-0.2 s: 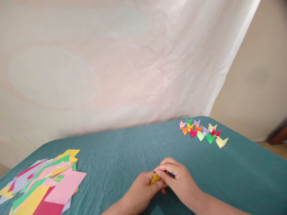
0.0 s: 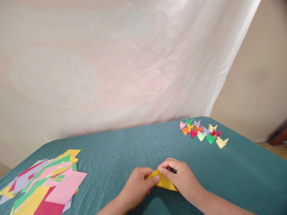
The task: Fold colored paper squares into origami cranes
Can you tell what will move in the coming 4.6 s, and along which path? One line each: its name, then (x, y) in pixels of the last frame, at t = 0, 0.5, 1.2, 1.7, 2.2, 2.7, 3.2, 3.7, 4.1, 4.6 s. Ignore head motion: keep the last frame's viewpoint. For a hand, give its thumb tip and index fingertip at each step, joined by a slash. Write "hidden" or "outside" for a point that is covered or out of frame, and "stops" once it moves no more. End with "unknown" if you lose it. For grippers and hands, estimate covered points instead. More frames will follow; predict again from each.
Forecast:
yellow folded paper triangle: (162, 180) (161, 174) (164, 172) (162, 169) (162, 172) (162, 172) (164, 172) (164, 168) (166, 176) (163, 178)
left hand: (159, 177)/(159, 188) (152, 176)/(152, 182) (161, 187)/(168, 182) (163, 195)/(168, 179) (156, 198)/(157, 183) (145, 193)/(146, 190) (155, 176)/(157, 172) (155, 175)/(157, 179) (165, 176)/(162, 166) (165, 172)/(167, 176)
right hand: (161, 169)/(159, 174) (163, 163)/(161, 168) (163, 162)/(161, 165) (173, 191)/(165, 180) (179, 185)/(174, 183) (186, 180)/(186, 186) (185, 165)/(179, 170) (176, 181)/(172, 164) (174, 179)/(175, 183) (176, 176)/(171, 169)

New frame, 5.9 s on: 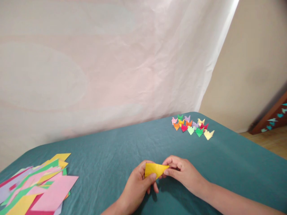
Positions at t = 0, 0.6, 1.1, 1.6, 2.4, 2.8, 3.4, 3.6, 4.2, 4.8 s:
yellow folded paper triangle: (153, 171) (150, 171) (155, 169) (160, 171) (165, 170) (168, 167) (170, 173) (171, 173) (167, 178) (170, 183)
left hand: (159, 174)/(158, 171) (151, 179)/(153, 171) (159, 176)/(161, 177) (152, 163)/(155, 167) (159, 170)/(161, 179) (161, 173)/(162, 177) (161, 170)/(161, 177) (162, 170)/(161, 176) (160, 170)/(159, 177) (163, 174)/(162, 183)
right hand: (165, 172)/(163, 169) (165, 175)/(163, 174) (165, 171)/(163, 170) (167, 163)/(170, 169) (167, 171)/(164, 172) (166, 170)/(164, 172) (164, 173)/(166, 176) (163, 173)/(167, 176) (170, 163)/(162, 162) (172, 187)/(161, 180)

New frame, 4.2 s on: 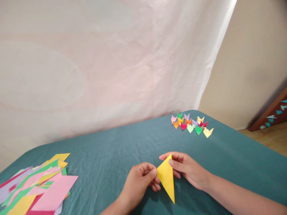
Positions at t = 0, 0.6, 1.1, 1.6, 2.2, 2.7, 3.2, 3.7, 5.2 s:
yellow folded paper triangle: (166, 176) (169, 181) (168, 179) (162, 167) (142, 148) (143, 149) (144, 149) (144, 150) (147, 156)
left hand: (159, 169)/(158, 176) (162, 173)/(161, 181) (159, 171)/(160, 178) (156, 161)/(156, 167) (138, 142)/(139, 145) (140, 144)/(141, 147) (141, 144)/(142, 146) (141, 144)/(142, 147) (149, 149)/(150, 151)
right hand: (169, 162)/(161, 160) (171, 186)/(160, 178) (162, 174)/(164, 174) (161, 161)/(163, 161) (150, 148)/(151, 142) (151, 149)/(152, 146) (151, 150)/(149, 148) (151, 149)/(150, 146) (153, 144)/(149, 142)

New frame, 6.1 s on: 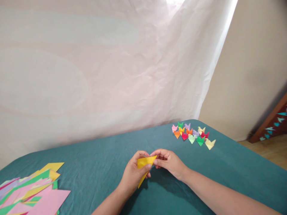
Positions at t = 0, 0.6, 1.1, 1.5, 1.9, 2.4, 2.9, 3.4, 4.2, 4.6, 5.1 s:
yellow folded paper triangle: (144, 164) (144, 162) (144, 164) (143, 164) (144, 165) (145, 166) (144, 164) (146, 170) (144, 165) stops
left hand: (153, 164)/(148, 158) (153, 164)/(148, 159) (152, 165)/(146, 162) (150, 165)/(149, 165) (149, 162)/(147, 166) (150, 161)/(148, 165) stops
right hand: (154, 163)/(151, 157) (153, 164)/(149, 160) (153, 165)/(151, 164) (153, 165)/(153, 166) (153, 164)/(152, 160) (154, 161)/(150, 160) (154, 160)/(152, 161) stops

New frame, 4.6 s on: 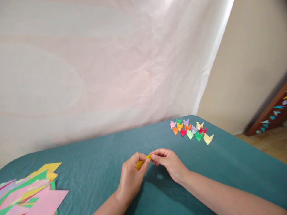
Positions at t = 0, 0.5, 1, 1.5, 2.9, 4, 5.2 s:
yellow folded paper triangle: (141, 164) (141, 163) (143, 164) (147, 167) (152, 182) (148, 185) (147, 188)
left hand: (148, 160)/(147, 163) (148, 160)/(147, 164) (148, 159)/(146, 161) (146, 158)/(151, 159) (147, 173)/(146, 183) (143, 179)/(153, 170) unknown
right hand: (152, 157)/(150, 157) (152, 156)/(150, 157) (153, 154)/(150, 156) (155, 152)/(152, 153) (153, 160)/(153, 163) (154, 163)/(152, 163) (160, 181)/(149, 188)

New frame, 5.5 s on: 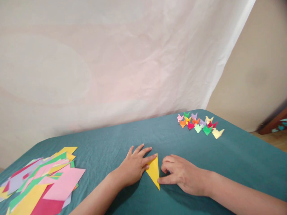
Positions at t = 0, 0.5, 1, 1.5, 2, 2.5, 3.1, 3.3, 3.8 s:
yellow folded paper triangle: (153, 171) (153, 171) (153, 167) (154, 170) (153, 171) (153, 170) (155, 172) (159, 176) (165, 178)
left hand: (146, 165)/(158, 156) (146, 163)/(158, 156) (150, 189)/(161, 184) (145, 197)/(161, 188) (144, 199)/(160, 190) (145, 204)/(161, 196) (151, 181)/(149, 169) (153, 182)/(155, 173) (155, 188)/(165, 181)
right hand: (169, 179)/(157, 185) (168, 175)/(160, 183) (165, 175)/(153, 174) (168, 162)/(156, 158) (163, 178)/(152, 165) (163, 169)/(154, 156) (163, 169)/(154, 152) (163, 174)/(153, 158) (168, 167)/(164, 171)

